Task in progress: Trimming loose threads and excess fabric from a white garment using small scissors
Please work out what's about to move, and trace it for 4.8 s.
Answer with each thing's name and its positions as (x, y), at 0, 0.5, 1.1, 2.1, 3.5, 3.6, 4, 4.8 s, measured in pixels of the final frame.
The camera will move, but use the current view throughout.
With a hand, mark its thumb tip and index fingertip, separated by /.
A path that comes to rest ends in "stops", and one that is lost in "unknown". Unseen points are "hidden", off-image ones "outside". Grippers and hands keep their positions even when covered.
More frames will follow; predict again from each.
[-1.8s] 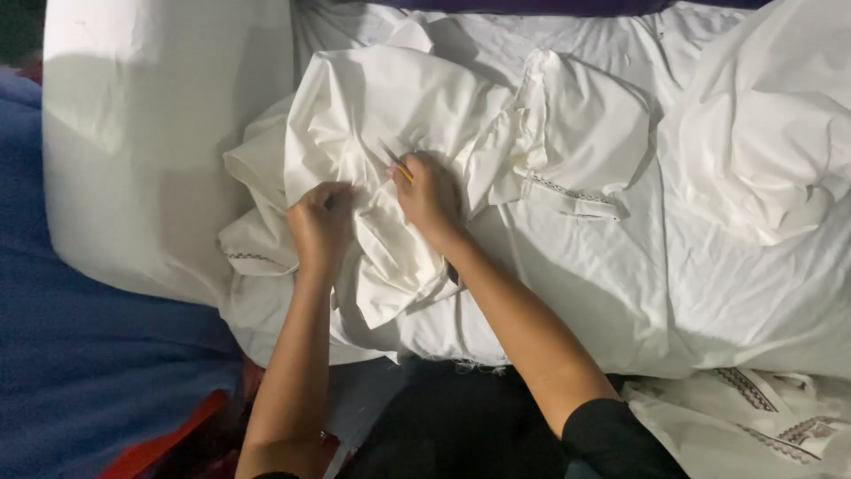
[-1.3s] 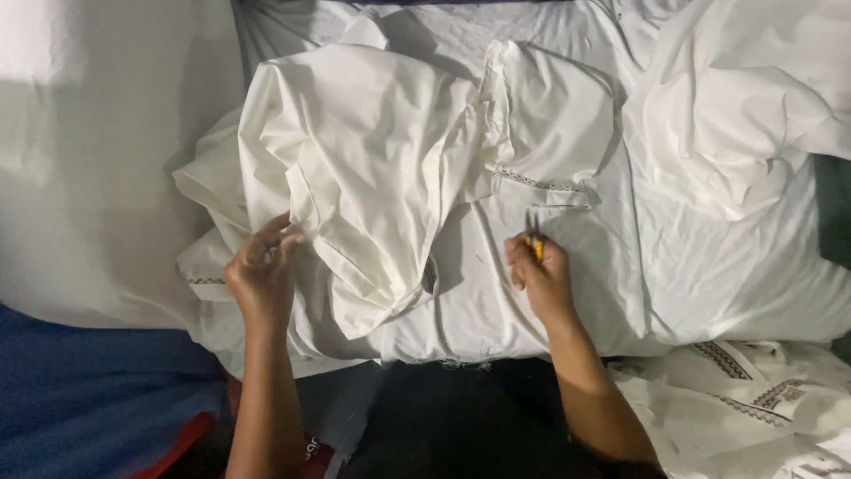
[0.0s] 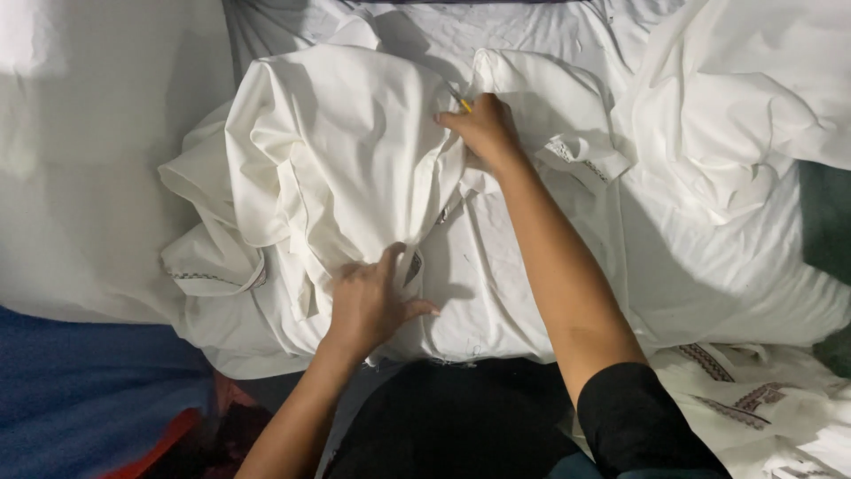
white garment with embroidered trim: (386, 160) (368, 92) (390, 168) (382, 175) (385, 166) (383, 169) (397, 175) (404, 172)
yellow-handled thread snips: (461, 101) (502, 150) (557, 216) (553, 143) (534, 194) (519, 218) (457, 242) (547, 229)
left hand: (426, 301)/(397, 251) (229, 181)/(231, 186) (339, 285)/(315, 258) (301, 206)/(320, 221) (291, 201)/(299, 199) (293, 203)/(300, 199) (423, 266)/(428, 261) (494, 244)/(495, 233)

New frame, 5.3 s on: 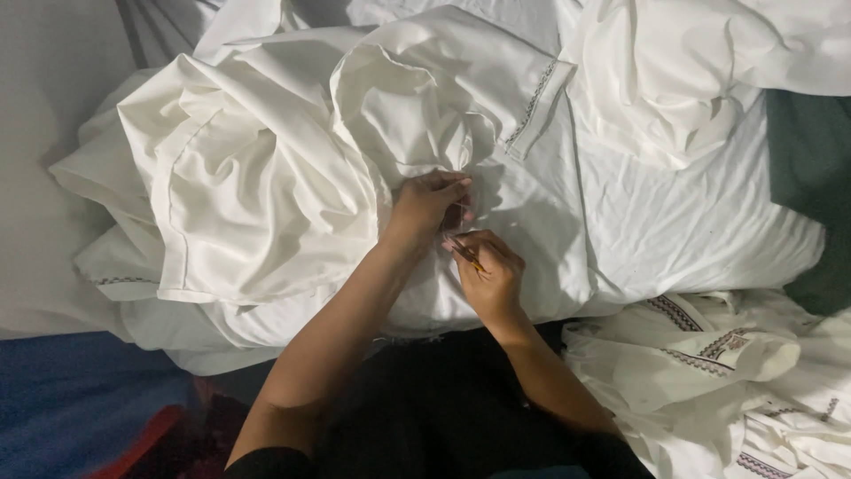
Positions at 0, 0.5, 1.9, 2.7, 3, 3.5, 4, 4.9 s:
white garment with embroidered trim: (326, 146) (318, 152) (306, 157) (318, 157) (311, 163) stops
yellow-handled thread snips: (467, 254) (460, 246) (424, 232) (512, 172) (494, 179) (457, 195) (485, 184) (465, 205)
left hand: (470, 181)/(469, 183) (405, 206)/(408, 211) (364, 255)/(372, 264) (457, 189)/(457, 178) (430, 183)/(428, 179) (416, 182)/(416, 183) (417, 186)/(417, 186) (415, 188)/(427, 177)
right hand: (452, 237)/(453, 246) (471, 230)/(437, 241) (431, 228)/(421, 241) (483, 179)/(490, 189) (471, 187)/(476, 188) (432, 185)/(441, 183) (461, 184)/(459, 190) (459, 205)/(456, 196)

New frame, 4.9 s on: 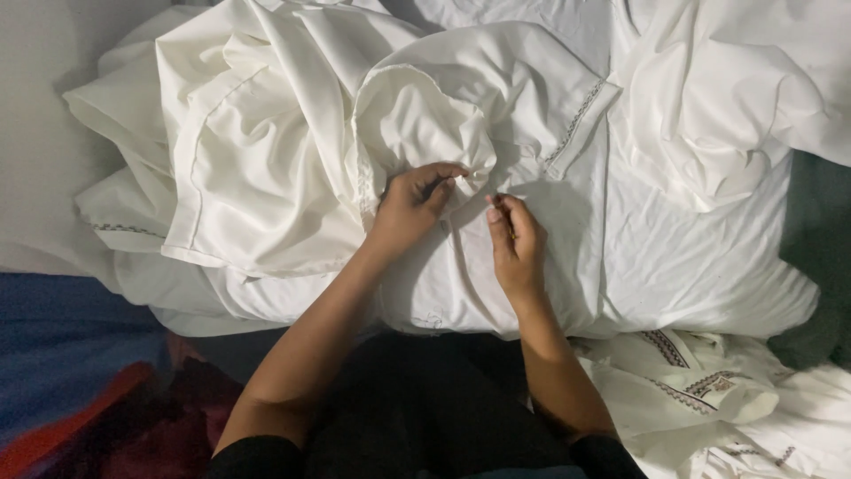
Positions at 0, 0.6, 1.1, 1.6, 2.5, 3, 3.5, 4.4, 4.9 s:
white garment with embroidered trim: (348, 133) (350, 134) (350, 132) (360, 146) (329, 139) (329, 155) (342, 155) (343, 167) (343, 170)
yellow-handled thread snips: (500, 209) (478, 197) (480, 196) (521, 198) (348, 257) (403, 244) (412, 245) (378, 302) (373, 305)
left hand: (455, 182)/(468, 174) (458, 177)/(470, 170) (459, 177)/(470, 170) (447, 243)/(446, 211) (191, 223)/(203, 206) (153, 225)/(157, 213) (340, 265)/(330, 247) (299, 282)/(309, 287) (314, 292)/(320, 289)
right hand: (496, 208)/(491, 197) (474, 207)/(483, 193) (479, 205)/(485, 192) (503, 194)/(506, 192) (343, 261)/(345, 239) (379, 240)/(384, 241) (385, 245)/(389, 243) (378, 294)/(364, 301) (375, 294)/(364, 310)

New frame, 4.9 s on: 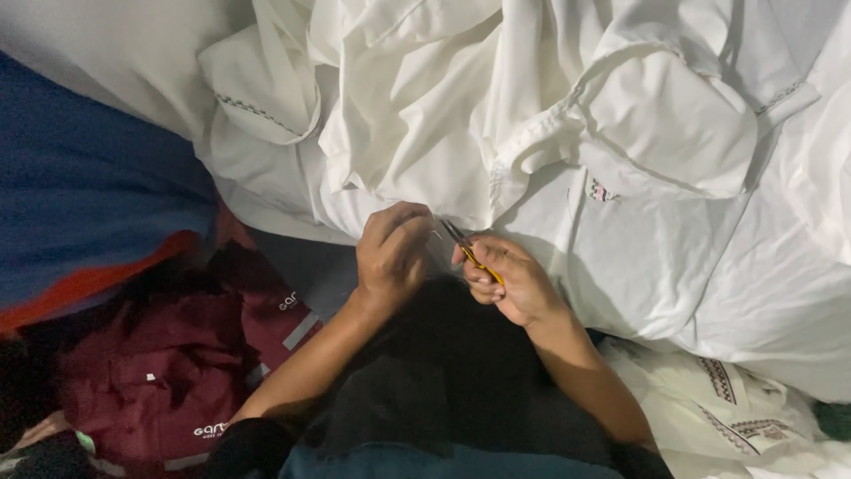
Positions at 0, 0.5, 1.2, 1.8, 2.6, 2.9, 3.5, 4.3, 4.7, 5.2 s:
yellow-handled thread snips: (471, 253) (460, 248) (490, 245) (486, 231) (503, 232) (487, 224) (467, 248) (471, 259) stops
left hand: (429, 225)/(436, 223) (429, 227)/(436, 225) (428, 223)/(415, 211) (449, 219)/(441, 222) (441, 216)/(440, 225) (443, 217)/(442, 228) (455, 229)/(462, 220) (439, 224)/(440, 225) stops
right hand: (478, 244)/(458, 256) (471, 240)/(455, 255) (500, 238)/(471, 241) (450, 219)/(460, 214) (474, 215)/(477, 215) (463, 218)/(464, 222) (456, 236)/(459, 229) (484, 258)/(457, 267) (477, 254)/(455, 262) (477, 254)/(453, 268)

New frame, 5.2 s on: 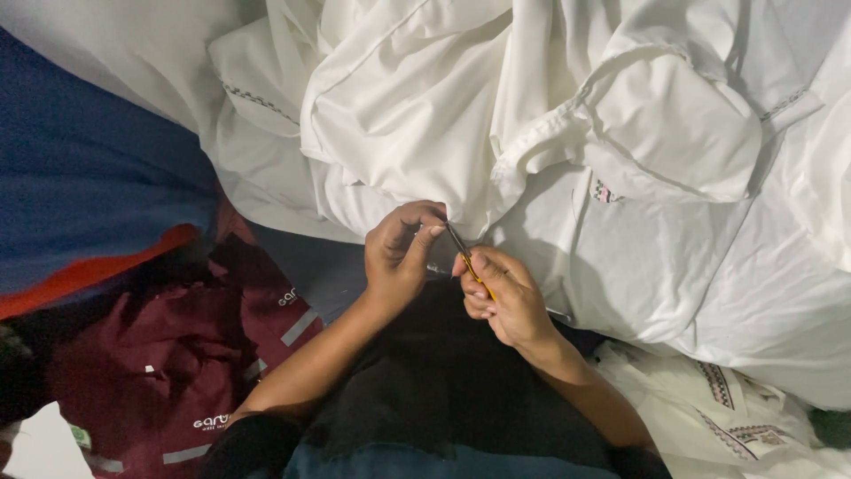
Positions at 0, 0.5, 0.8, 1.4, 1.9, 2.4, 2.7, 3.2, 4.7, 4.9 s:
yellow-handled thread snips: (467, 257) (465, 256) (461, 245) (479, 239) (530, 244) (534, 245) (502, 245) (488, 238) (497, 238) (524, 239)
left hand: (438, 223)/(438, 224) (439, 224)/(440, 226) (438, 226)/(439, 228) (443, 204)/(453, 213) (454, 207)/(455, 203) (453, 211)/(454, 206) (457, 216)/(454, 209) (457, 218)/(451, 211) (459, 222)/(453, 206) (417, 193)/(422, 190)
right hand: (478, 253)/(454, 266) (476, 249)/(453, 263) (477, 247)/(455, 263) (458, 230)/(474, 215) (494, 234)/(502, 224) (514, 242)/(516, 229) (493, 255)/(506, 225) (484, 254)/(497, 226) (481, 226)/(492, 206) (517, 217)/(512, 216)

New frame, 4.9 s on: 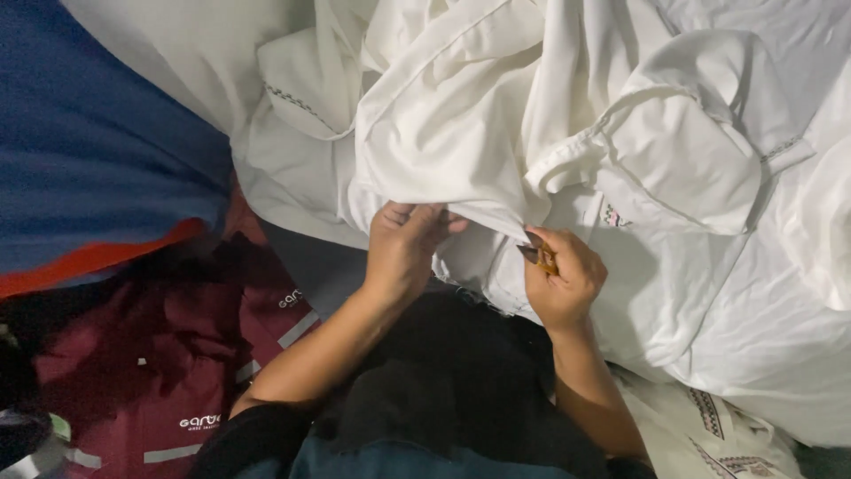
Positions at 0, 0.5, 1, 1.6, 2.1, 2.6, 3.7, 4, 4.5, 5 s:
white garment with embroidered trim: (535, 113) (541, 115) (545, 110) (542, 110) (546, 109) (544, 106) (547, 107) stops
yellow-handled thread snips: (539, 255) (596, 263) (573, 256) (556, 211) (518, 258) (550, 232) (558, 235) (536, 230) stops
left hand: (440, 204)/(444, 201) (466, 231)/(443, 185) (490, 186)/(483, 191) (490, 202)/(477, 228) (491, 219)/(475, 184) (499, 224)/(485, 205) (519, 210)/(512, 207) stops
right hand: (533, 234)/(528, 233) (583, 234)/(584, 243) (544, 236)/(558, 221) (531, 200)/(529, 206) (494, 234)/(508, 222) (526, 221)/(523, 223) (558, 247)/(549, 223) (545, 249)/(544, 227) (539, 246)/(538, 227) (538, 248)/(542, 227)

